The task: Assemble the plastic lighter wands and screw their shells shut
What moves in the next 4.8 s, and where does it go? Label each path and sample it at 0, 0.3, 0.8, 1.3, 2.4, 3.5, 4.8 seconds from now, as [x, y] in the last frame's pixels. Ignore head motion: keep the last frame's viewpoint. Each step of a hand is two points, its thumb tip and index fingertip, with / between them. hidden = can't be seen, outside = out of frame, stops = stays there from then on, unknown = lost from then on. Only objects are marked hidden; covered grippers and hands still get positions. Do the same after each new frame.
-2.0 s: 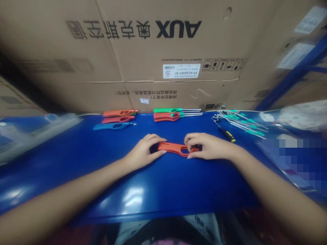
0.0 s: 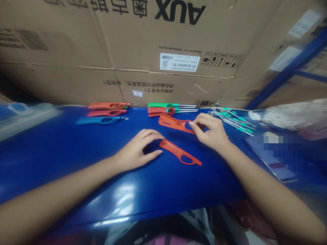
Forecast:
orange lighter shell half: [177, 125] [174, 134] [175, 152] [168, 150] [166, 151] [171, 150] [171, 150]
orange lighter shell half: [180, 153] [177, 145] [166, 138] [165, 138] [165, 137] [169, 137] [169, 137]
left hand: [161, 152]/[165, 142] [160, 155]/[171, 144] [156, 144]/[164, 141] [155, 149]/[165, 143] [159, 156]/[166, 149] [160, 157]/[166, 146] [160, 156]/[168, 148]
right hand: [190, 123]/[193, 130] [187, 132]/[192, 139] [183, 150]/[194, 150] [178, 146]/[177, 142] [178, 144]/[177, 144] [239, 125]/[238, 123] [228, 125]/[228, 122]

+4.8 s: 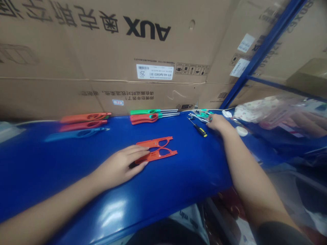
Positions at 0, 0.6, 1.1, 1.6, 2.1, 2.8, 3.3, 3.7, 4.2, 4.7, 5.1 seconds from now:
orange lighter shell half: [155, 156] [155, 156] [155, 156] [155, 156] [155, 156] [155, 156] [155, 156] [155, 156] [155, 156] [155, 156] [143, 158]
green-tipped metal wand with wires: hidden hidden [207, 115] [203, 112] [192, 111] [161, 140] [160, 142] [160, 147] [162, 150] [161, 152] [163, 154]
left hand: [146, 163]/[153, 155] [145, 163]/[152, 155] [145, 163]/[152, 155] [145, 163]/[152, 155] [137, 162]/[144, 158] [136, 148]/[138, 141] [136, 153]/[142, 148] [136, 153]/[144, 147] [138, 162]/[147, 157] [140, 155]/[145, 151] [142, 157]/[146, 154]
right hand: [207, 125]/[207, 122] [205, 124]/[207, 125] [204, 118]/[206, 117] [200, 114]/[201, 115] [189, 113]/[190, 114] [160, 142]/[162, 143] [161, 144]/[162, 146] [163, 149]/[153, 148] [163, 150]/[159, 151] [163, 153]/[161, 154] [166, 155]/[165, 157]

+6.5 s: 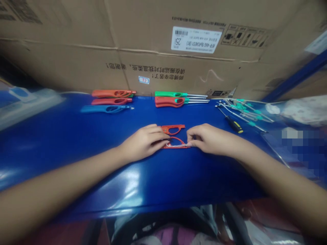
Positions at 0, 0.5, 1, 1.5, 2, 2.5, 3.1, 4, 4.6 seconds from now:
left hand: [168, 143]/[172, 140] [168, 143]/[171, 141] [167, 141]/[169, 139] [167, 143]/[172, 139] [166, 142]/[172, 139] [165, 141]/[171, 139] [164, 142]/[168, 140] [163, 145]/[164, 143] [168, 149]/[174, 138]
right hand: [190, 143]/[193, 147] [184, 142]/[190, 146] [177, 147]/[175, 145] [176, 148]/[176, 146] [177, 146]/[179, 146] [180, 145]/[179, 146] [180, 152]/[181, 151] [178, 153]/[182, 150] [181, 140]/[182, 143]

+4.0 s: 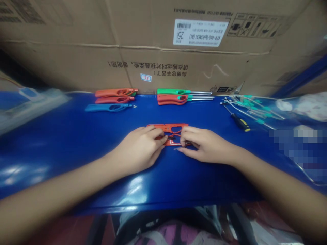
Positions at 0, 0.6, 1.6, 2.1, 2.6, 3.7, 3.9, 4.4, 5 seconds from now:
green-tipped metal wand with wires: [186, 144] [187, 143] [187, 143] [188, 140] [189, 139] [191, 139] stops
left hand: [166, 144]/[167, 141] [170, 147]/[176, 137] [167, 146]/[179, 140] [166, 147]/[175, 145] [167, 147]/[176, 145] [167, 146]/[179, 144] [166, 146]/[178, 144] [166, 147]/[177, 145] [167, 146]/[175, 146]
right hand: [181, 151]/[185, 149] [183, 138]/[185, 141] [186, 152]/[184, 149] [185, 142]/[186, 143] [185, 140]/[186, 143] [186, 140]/[186, 143] [186, 140]/[187, 142] [186, 142]/[185, 144] [188, 143]/[186, 143]

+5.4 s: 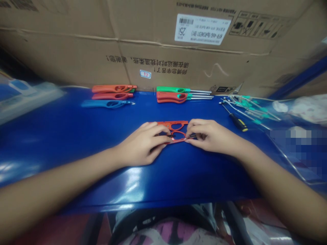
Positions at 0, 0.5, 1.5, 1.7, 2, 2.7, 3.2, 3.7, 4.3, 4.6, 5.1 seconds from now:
green-tipped metal wand with wires: [192, 137] [193, 137] [194, 140] [202, 136] [202, 136] [202, 136] [202, 136] [202, 136] [202, 136] [202, 136] hidden
green plastic trigger: hidden hidden hidden hidden hidden hidden [243, 101] [238, 95] [195, 120] [195, 118] [178, 135]
left hand: [165, 144]/[173, 144] [165, 144]/[175, 143] [164, 142]/[177, 140] [162, 142]/[178, 139] [162, 142]/[177, 140] [164, 143]/[178, 141] [164, 143]/[178, 141] [163, 143]/[178, 141] [165, 141]/[176, 137] [166, 140]/[174, 133] [167, 142]/[171, 138]
right hand: [188, 140]/[188, 141] [190, 139]/[188, 138] [184, 145]/[179, 143] [201, 118]/[197, 116] [239, 105]/[237, 99] [243, 107]/[240, 105] [242, 106]/[238, 102] [234, 96]/[237, 95] [195, 124]/[199, 119] [198, 121]/[200, 122] [185, 137]/[185, 138]

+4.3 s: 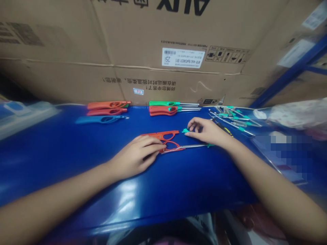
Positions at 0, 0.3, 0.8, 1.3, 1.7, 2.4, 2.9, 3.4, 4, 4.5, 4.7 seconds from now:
orange lighter shell half: [163, 148] [162, 149] [161, 151] [160, 154] [159, 156] [158, 157] [158, 156] [165, 157] stops
green plastic trigger: [185, 131] [185, 129] [170, 147] [169, 151] [168, 152] stops
left hand: [157, 153]/[167, 149] [158, 152]/[165, 145] [159, 154]/[163, 150] [161, 156]/[164, 150] [161, 158]/[165, 153] [160, 158]/[164, 153] [161, 158]/[165, 153] [161, 161]/[167, 154] stops
right hand: [185, 134]/[189, 130] [188, 132]/[190, 133] [176, 148]/[176, 149] [176, 151]/[176, 153] [176, 155]/[177, 158] [177, 155]/[178, 158] [177, 156]/[177, 159] [178, 158]/[178, 160] [172, 159]/[173, 157] [173, 162]/[169, 161] [174, 161]/[174, 161]

